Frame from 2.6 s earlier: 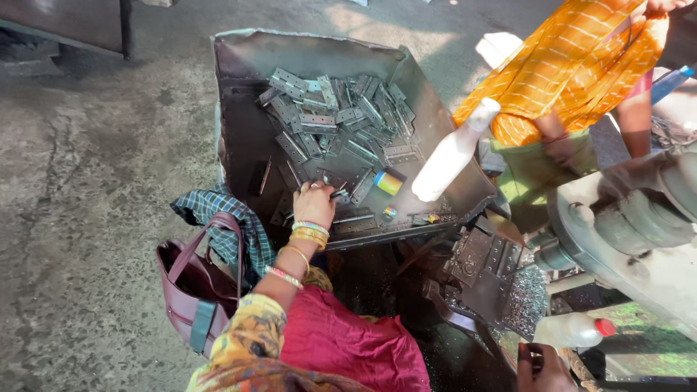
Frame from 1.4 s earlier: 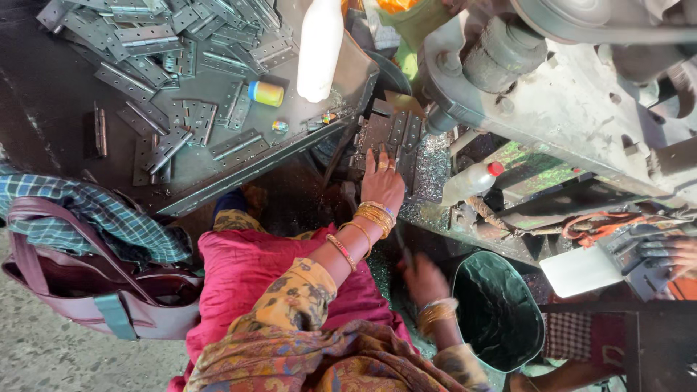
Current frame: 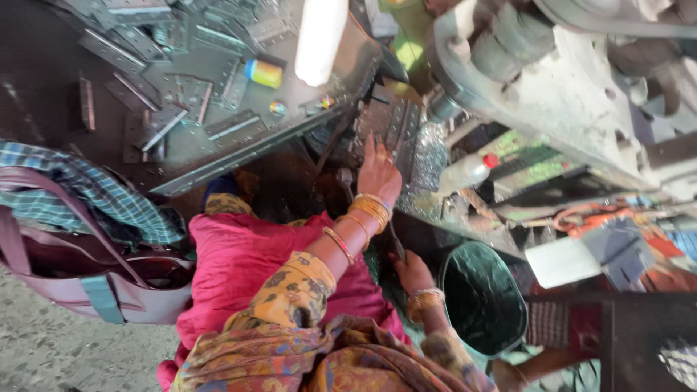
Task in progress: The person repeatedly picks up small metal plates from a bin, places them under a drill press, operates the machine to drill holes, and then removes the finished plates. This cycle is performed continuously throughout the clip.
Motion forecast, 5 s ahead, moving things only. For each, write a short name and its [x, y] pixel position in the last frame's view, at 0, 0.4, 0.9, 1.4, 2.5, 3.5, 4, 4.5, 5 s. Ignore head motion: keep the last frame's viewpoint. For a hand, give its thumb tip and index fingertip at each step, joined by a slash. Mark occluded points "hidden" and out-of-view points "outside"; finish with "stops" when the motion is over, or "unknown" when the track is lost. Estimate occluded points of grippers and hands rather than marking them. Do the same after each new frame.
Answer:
metal lever handle: [396, 244] [398, 248] [404, 241] [388, 263] [443, 234] [395, 258] [399, 254] stops
steel hinge plate: [401, 128] [405, 132] [401, 120] [398, 132] [401, 178] [404, 163] [400, 150] [400, 142] [180, 143]
left hand: [392, 177]/[387, 167] [395, 176]/[388, 172] [395, 162]/[390, 160] [399, 150]/[397, 138] [388, 198]/[387, 189] [393, 177]/[387, 169] [392, 170]/[388, 162] [390, 159]/[392, 142] [371, 143]/[373, 138]
right hand: [398, 257]/[401, 258] [395, 263]/[394, 263] [396, 263]/[398, 266] [391, 271]/[390, 264] [434, 227]/[442, 225] [391, 272]/[394, 264] [393, 264]/[392, 261] [396, 265]/[400, 267] [405, 266]/[416, 255]

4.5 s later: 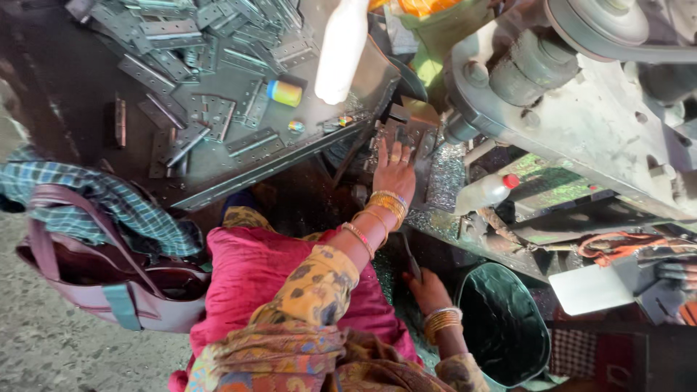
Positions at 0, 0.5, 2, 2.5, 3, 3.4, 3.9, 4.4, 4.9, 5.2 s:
metal lever handle: [413, 262] [417, 261] [423, 247] [410, 269] [403, 264] [400, 267] [406, 271] [413, 270] [444, 238] [450, 244]
steel hinge plate: [420, 150] [202, 146] stops
steel hinge plate: hidden hidden [382, 141] [419, 157] [421, 144] [414, 144] [413, 142] [413, 141] [437, 153] [417, 168]
left hand: [410, 168]/[412, 151] [392, 151]/[393, 146] [392, 163]/[389, 158] [409, 185]/[403, 175] [408, 185]/[406, 174] [410, 177]/[406, 170] [410, 173]/[407, 165] [412, 165]/[410, 153] [436, 189]/[438, 177] [412, 191]/[411, 186]
right hand: [411, 274]/[415, 276] [421, 277]/[432, 265] [429, 257]/[436, 251] [406, 279]/[416, 275] [403, 278]/[403, 276] [402, 279]/[403, 278] [400, 276]/[399, 275] [406, 279]/[416, 273] [437, 233]/[450, 230] [443, 238]/[453, 237]

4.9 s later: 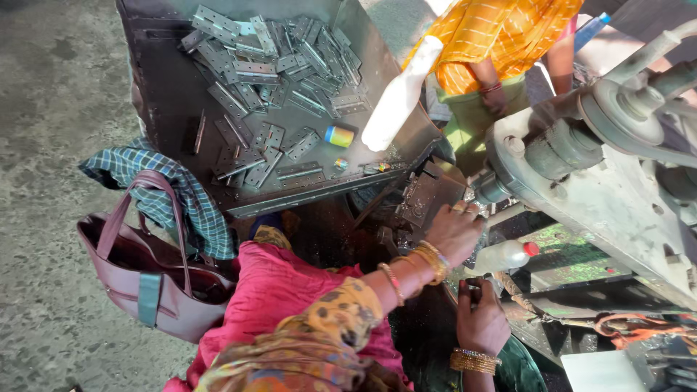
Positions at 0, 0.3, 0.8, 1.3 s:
metal lever handle: [470, 290] [475, 296] [425, 322] [420, 320]
steel hinge plate: [473, 212] [452, 224] [439, 217] [435, 210]
left hand: [468, 244]/[471, 233] [444, 243]/[443, 239] [442, 233]/[437, 226] [439, 234]/[437, 225]
right hand: [464, 283]/[476, 283] [469, 288]/[479, 291] [424, 327]/[433, 326] [417, 333]/[417, 327]

